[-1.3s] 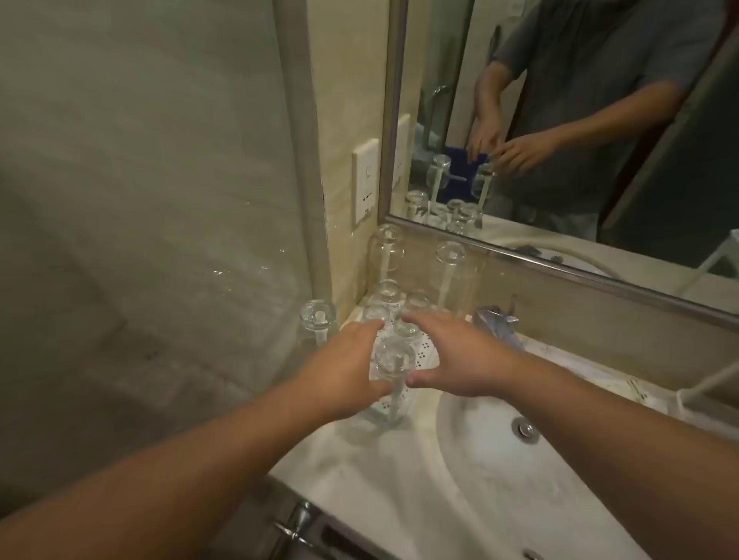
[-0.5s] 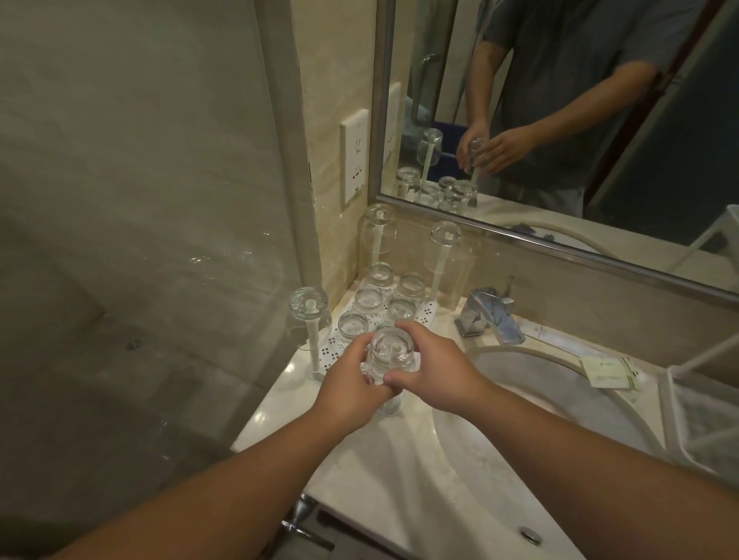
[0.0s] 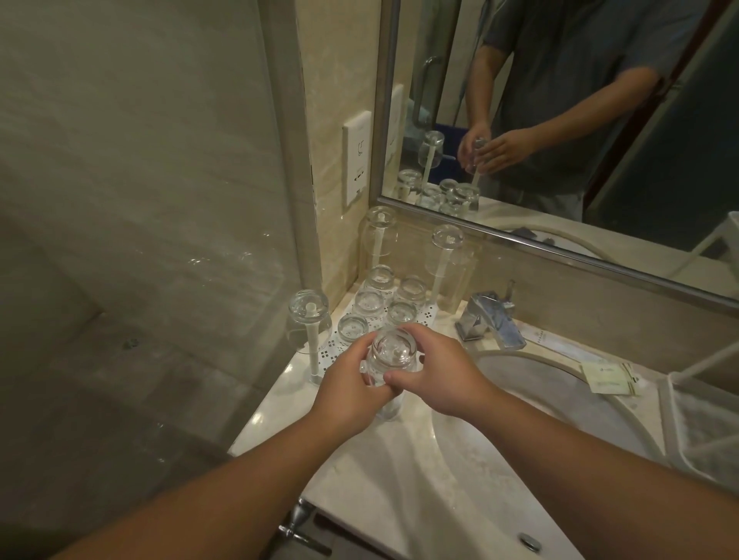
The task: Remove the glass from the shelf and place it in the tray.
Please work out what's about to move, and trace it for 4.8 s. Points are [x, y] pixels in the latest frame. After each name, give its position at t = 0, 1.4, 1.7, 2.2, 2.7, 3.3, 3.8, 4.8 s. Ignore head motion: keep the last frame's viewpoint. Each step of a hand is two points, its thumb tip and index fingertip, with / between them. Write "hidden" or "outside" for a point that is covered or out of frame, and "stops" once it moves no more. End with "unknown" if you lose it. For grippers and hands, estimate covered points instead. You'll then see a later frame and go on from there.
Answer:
clear drinking glass: [393, 354] [417, 295] [412, 295] [399, 300] [411, 302] [500, 339] [668, 421] outside
left hand: [403, 383]/[400, 335] [376, 283]/[425, 306] [356, 279]/[435, 310] [361, 256]/[397, 272] [440, 321]/[406, 258] [536, 383]/[508, 295] outside/[705, 388] outside
right hand: [382, 376]/[389, 330] [410, 299]/[419, 267] [405, 317]/[419, 273] [398, 334]/[414, 287] [388, 343]/[414, 280] [477, 380]/[508, 309] [672, 465]/[697, 393] outside

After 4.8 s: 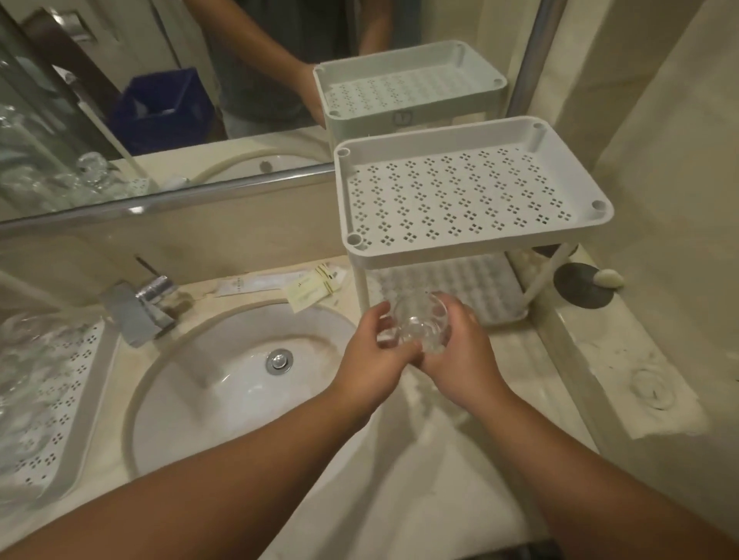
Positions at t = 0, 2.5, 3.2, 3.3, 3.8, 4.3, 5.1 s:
clear drinking glass: [417, 323] [393, 275] [385, 270] stops
left hand: [423, 344]/[397, 300] [399, 290]/[379, 274] [321, 363]/[318, 323] [274, 370]/[276, 327] outside outside outside
right hand: [402, 352]/[428, 292] [379, 276]/[398, 267] [349, 325]/[355, 309] [314, 341]/[316, 325] [32, 399]/[26, 362] outside outside

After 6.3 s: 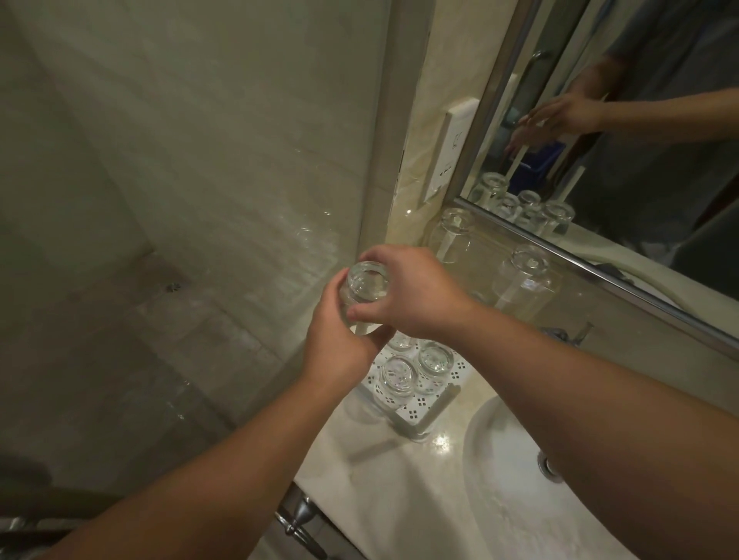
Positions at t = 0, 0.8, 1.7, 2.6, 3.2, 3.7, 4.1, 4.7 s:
clear drinking glass: [366, 292] [427, 263] [422, 312] [574, 383] outside outside outside outside
left hand: [400, 325]/[361, 268] [380, 268]/[408, 289] [418, 283]/[454, 301] [631, 442]/[587, 335] outside outside outside outside
right hand: [342, 312]/[357, 256] [404, 290]/[430, 220] [411, 349]/[447, 292] [546, 422]/[604, 339] outside outside outside outside

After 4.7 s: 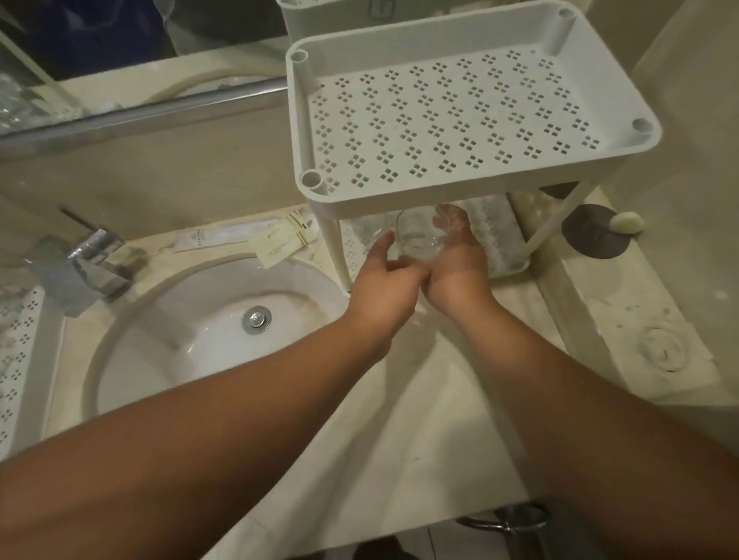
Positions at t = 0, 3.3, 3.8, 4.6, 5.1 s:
clear drinking glass: [420, 233] [387, 216] stops
left hand: [424, 268]/[390, 231] [337, 345]/[336, 297] [26, 412]/[22, 335] outside outside
right hand: [414, 252]/[437, 208] [361, 313]/[391, 271] [84, 351]/[86, 282] outside outside

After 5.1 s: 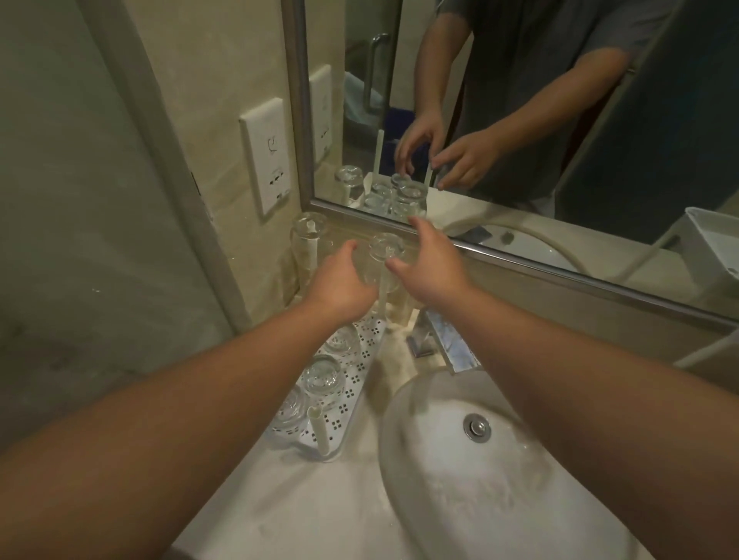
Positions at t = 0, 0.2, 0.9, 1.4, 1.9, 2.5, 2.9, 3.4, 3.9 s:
clear drinking glass: [386, 261] [386, 261] [383, 259] [381, 256] [389, 223] [401, 261] [427, 313] [439, 322] [517, 369]
left hand: [379, 285]/[353, 235] [379, 285]/[359, 236] [380, 282]/[365, 237] [368, 290]/[361, 240] [362, 278]/[349, 253] [359, 257]/[435, 304] [379, 243]/[488, 314] [474, 294]/[427, 274] [591, 433]/[517, 324]
right hand: [384, 255]/[411, 213] [375, 248]/[401, 202] [357, 261]/[386, 232] [368, 256]/[388, 241] [370, 222]/[393, 201] [378, 271]/[407, 207] [401, 346]/[449, 266] [419, 390]/[483, 296] [499, 423]/[551, 331]

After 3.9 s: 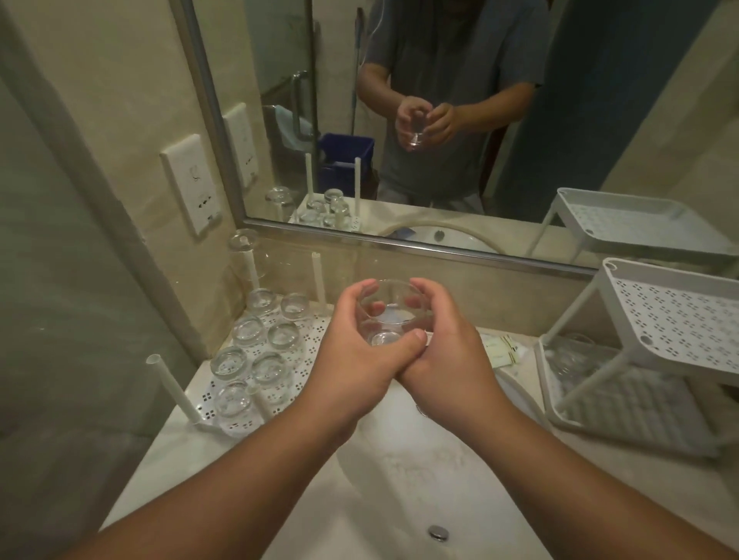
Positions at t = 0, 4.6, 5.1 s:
clear drinking glass: [393, 314] [621, 375] [621, 375]
left hand: [424, 338]/[384, 279] [510, 396]/[503, 373] [334, 290]/[331, 270]

